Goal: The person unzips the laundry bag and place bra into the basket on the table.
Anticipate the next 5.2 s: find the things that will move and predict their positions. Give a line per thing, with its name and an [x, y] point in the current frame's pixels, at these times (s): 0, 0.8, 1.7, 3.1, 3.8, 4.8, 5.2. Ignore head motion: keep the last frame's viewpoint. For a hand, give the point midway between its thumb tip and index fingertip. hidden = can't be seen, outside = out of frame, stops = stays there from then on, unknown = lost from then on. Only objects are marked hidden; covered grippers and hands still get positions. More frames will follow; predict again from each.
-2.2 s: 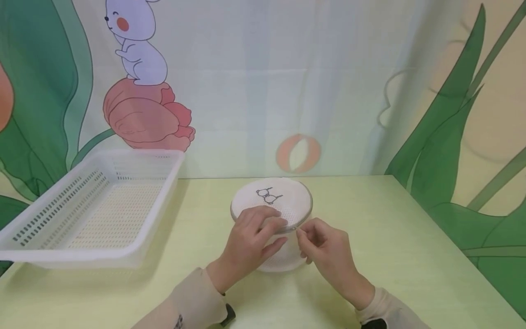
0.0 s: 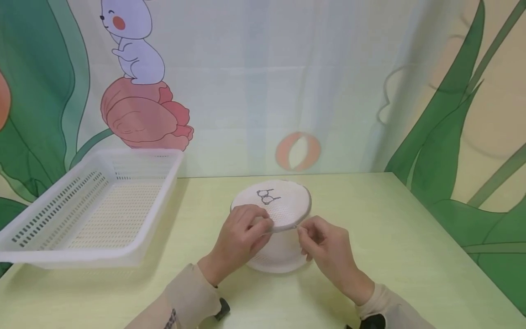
left hand: [269, 222] [262, 222] [258, 221] [251, 217] [248, 215] [256, 218] [265, 220]
right hand: [296, 227] [298, 226] [300, 224] stops

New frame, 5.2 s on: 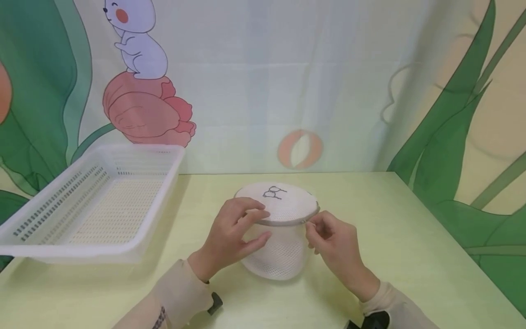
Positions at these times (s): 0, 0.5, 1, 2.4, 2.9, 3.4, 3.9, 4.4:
left hand: [267, 218] [277, 219] [283, 220] [279, 223] [279, 223] [278, 222] [275, 221] [273, 220]

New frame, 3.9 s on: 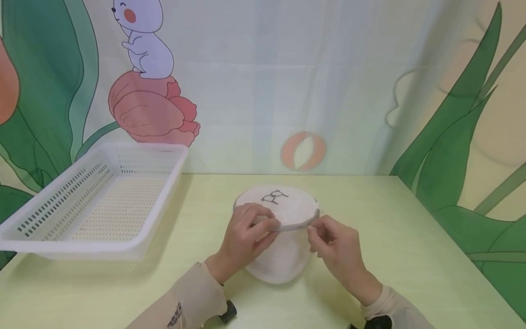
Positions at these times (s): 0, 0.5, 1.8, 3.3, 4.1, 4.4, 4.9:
left hand: [278, 222] [275, 222] [274, 220] [275, 220] [268, 210] [255, 204] [244, 201]
right hand: [307, 226] [310, 224] [315, 218] [316, 212] stops

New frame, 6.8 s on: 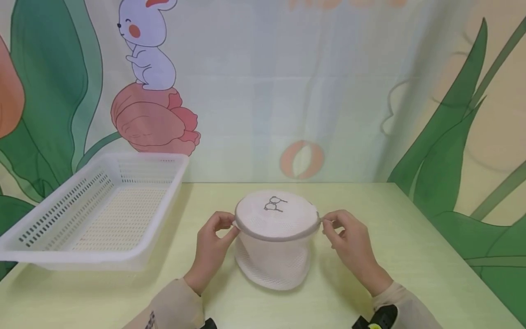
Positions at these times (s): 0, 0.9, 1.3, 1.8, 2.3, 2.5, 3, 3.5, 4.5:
right hand: [320, 218] [325, 211] [309, 210] [285, 222] [280, 226] [280, 226] [281, 223] [283, 218] [312, 195]

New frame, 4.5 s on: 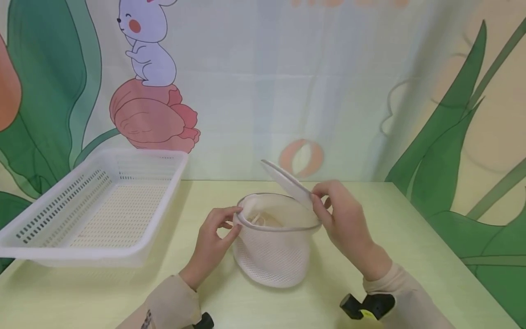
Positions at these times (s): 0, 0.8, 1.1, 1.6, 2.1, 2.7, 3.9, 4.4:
right hand: [311, 193] [343, 187] [350, 192] [362, 200] [371, 210] [373, 225] [367, 234] [366, 233]

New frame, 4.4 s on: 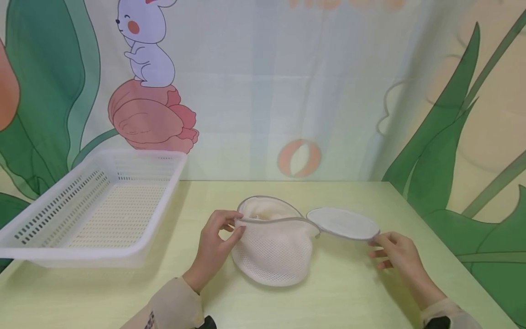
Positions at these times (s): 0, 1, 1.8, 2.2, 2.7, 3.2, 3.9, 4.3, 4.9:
right hand: [364, 232] [368, 228] [346, 219] [334, 218] [314, 222] [309, 223] [304, 225] [301, 229] [300, 234]

